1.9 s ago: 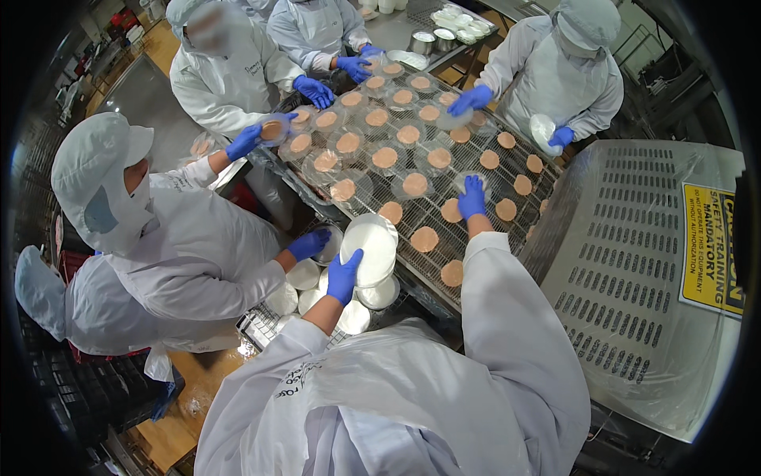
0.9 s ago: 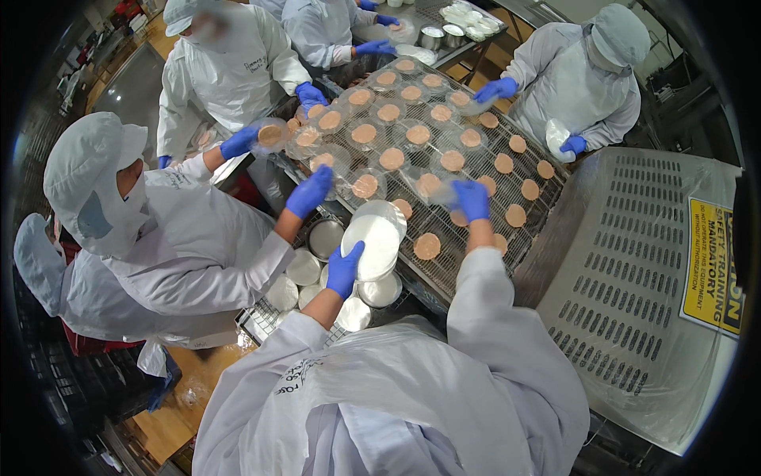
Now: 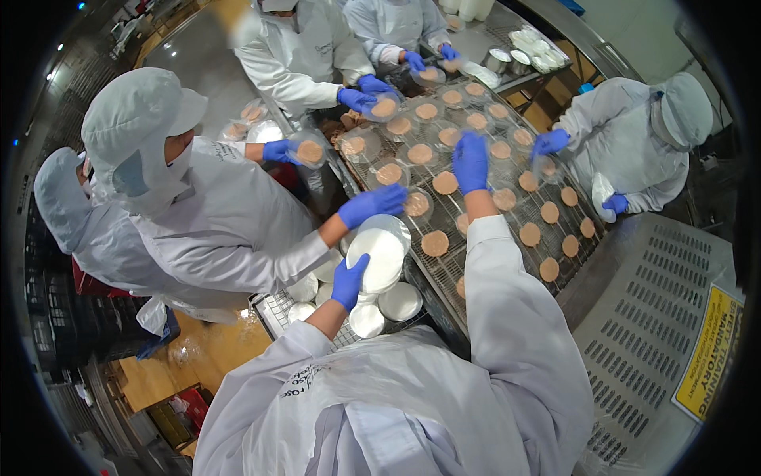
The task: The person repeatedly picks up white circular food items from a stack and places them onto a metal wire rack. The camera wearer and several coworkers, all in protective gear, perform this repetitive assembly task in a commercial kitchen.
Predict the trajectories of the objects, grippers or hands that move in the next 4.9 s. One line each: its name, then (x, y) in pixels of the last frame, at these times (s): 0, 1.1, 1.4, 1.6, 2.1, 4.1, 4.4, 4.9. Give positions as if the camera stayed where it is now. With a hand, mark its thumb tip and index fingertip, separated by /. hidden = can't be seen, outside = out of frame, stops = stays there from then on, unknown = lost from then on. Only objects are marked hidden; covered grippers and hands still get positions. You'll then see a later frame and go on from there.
stack of white round plastic sheets: (377, 256) (394, 261) (400, 269) (398, 266) (400, 284) (373, 306) (383, 313) (356, 319)
left hand: (369, 257)/(366, 252) (386, 261)/(384, 254) (392, 265)/(389, 258) (391, 266)/(387, 258) (392, 284)/(390, 274) (366, 307)/(366, 298) (375, 313)/(376, 302) (348, 319)/(350, 308)
right hand: (453, 158)/(457, 149) (518, 226)/(526, 217) (492, 211)/(495, 202) (483, 247)/(484, 242) (502, 248)/(501, 244) (440, 289)/(441, 280) (433, 318)/(435, 313) (474, 276)/(474, 272)

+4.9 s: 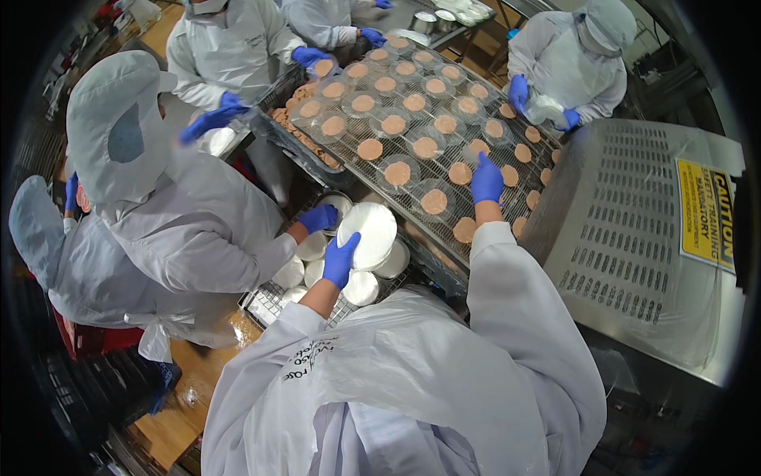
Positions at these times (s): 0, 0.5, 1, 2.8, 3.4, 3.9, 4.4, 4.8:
stack of white round plastic sheets: (366, 236) (380, 199) (379, 179) (393, 192) (395, 188) (417, 199) (408, 195) (398, 213)
left hand: (359, 235)/(356, 228) (372, 199)/(366, 197) (371, 179)/(367, 179) (382, 193)/(376, 191) (388, 192)/(384, 188) (410, 204)/(402, 201) (405, 197)/(397, 193) (394, 217)/(387, 214)
right hand: (470, 166)/(469, 165) (459, 137)/(456, 129) (465, 122)/(463, 119) (476, 142)/(475, 145) (420, 173)/(425, 174) (532, 156)/(533, 154) (428, 176)/(433, 171) (528, 161)/(534, 156)

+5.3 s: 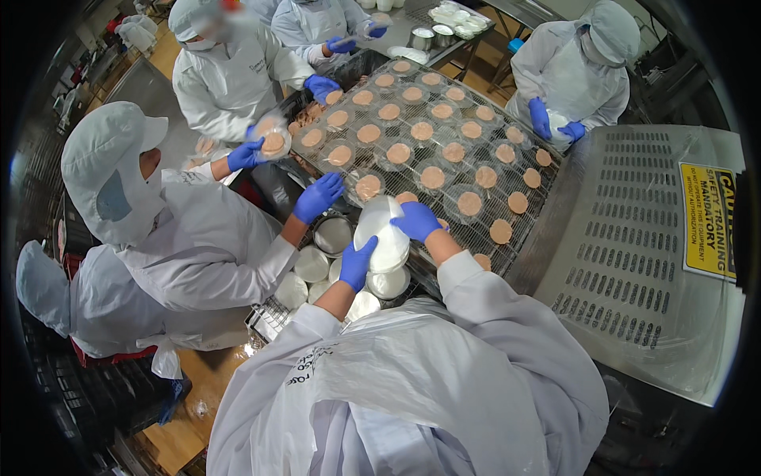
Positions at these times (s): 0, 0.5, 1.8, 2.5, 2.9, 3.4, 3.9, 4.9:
stack of white round plastic sheets: (382, 242) (358, 245) (368, 227) (365, 236) (371, 227) (368, 233) (368, 224) (370, 231)
left hand: (374, 241)/(371, 236) (355, 245)/(353, 241) (362, 228)/(359, 224) (361, 234)/(358, 231) (364, 223)/(361, 221) (360, 230)/(359, 228) (362, 223)/(360, 220) (365, 230)/(363, 227)
right hand: (393, 223)/(405, 213) (503, 180)/(506, 183) (398, 210)/(401, 208) (462, 183)/(465, 182) (400, 195)/(404, 191) (459, 186)/(462, 182) (418, 187)/(423, 186) (467, 180)/(468, 183)

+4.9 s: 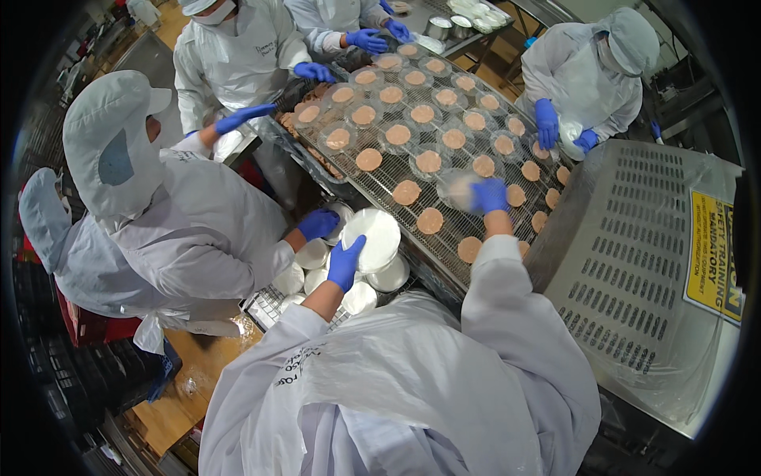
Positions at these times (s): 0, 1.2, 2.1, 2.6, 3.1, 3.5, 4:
stack of white round plastic sheets: (370, 239) (355, 280) (349, 240) (333, 246) (347, 289) (324, 296) (302, 315)
left hand: (364, 238)/(362, 233) (346, 276)/(345, 269) (339, 239)/(341, 232) (323, 246)/(325, 241) (324, 295)/(326, 291) (272, 324)/(274, 324) (276, 359)/(276, 359)
right hand: (478, 187)/(479, 189) (380, 259)/(383, 253) (381, 211)/(383, 208) (420, 184)/(422, 181) (353, 281)/(356, 272) (328, 291)/(331, 284) (295, 332)/(289, 317)

